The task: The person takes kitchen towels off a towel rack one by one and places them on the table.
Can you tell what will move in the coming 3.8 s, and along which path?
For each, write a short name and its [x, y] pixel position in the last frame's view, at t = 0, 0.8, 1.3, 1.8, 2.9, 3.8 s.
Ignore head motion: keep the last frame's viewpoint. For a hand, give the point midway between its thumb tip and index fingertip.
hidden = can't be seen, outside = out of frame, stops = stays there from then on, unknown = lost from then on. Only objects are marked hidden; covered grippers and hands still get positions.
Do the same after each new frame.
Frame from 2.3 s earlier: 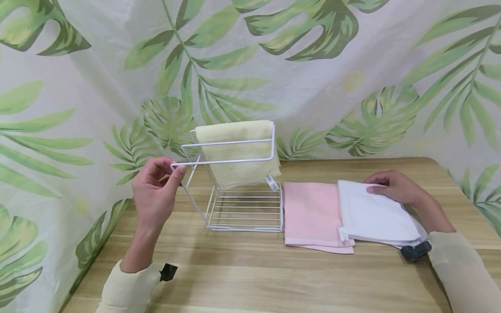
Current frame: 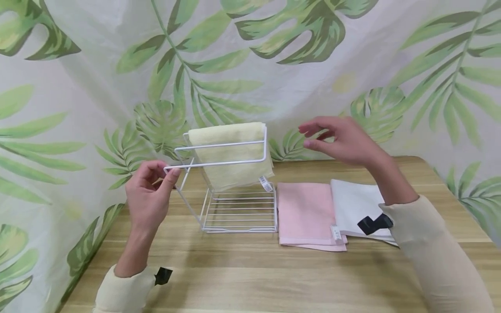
pale yellow towel: [232, 155] [232, 155] [232, 155] [232, 155] [231, 157] [223, 145]
right hand: [292, 138] [249, 122] [231, 123] [222, 128] [217, 136] [210, 119]

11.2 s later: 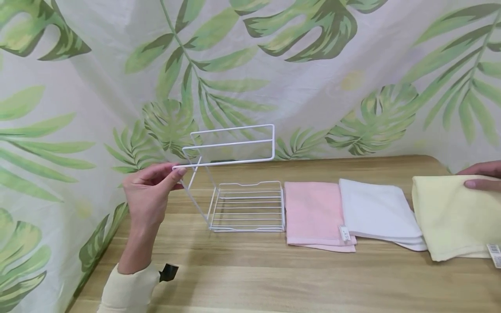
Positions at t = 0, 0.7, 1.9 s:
right hand: [446, 179] [426, 187] [422, 188]

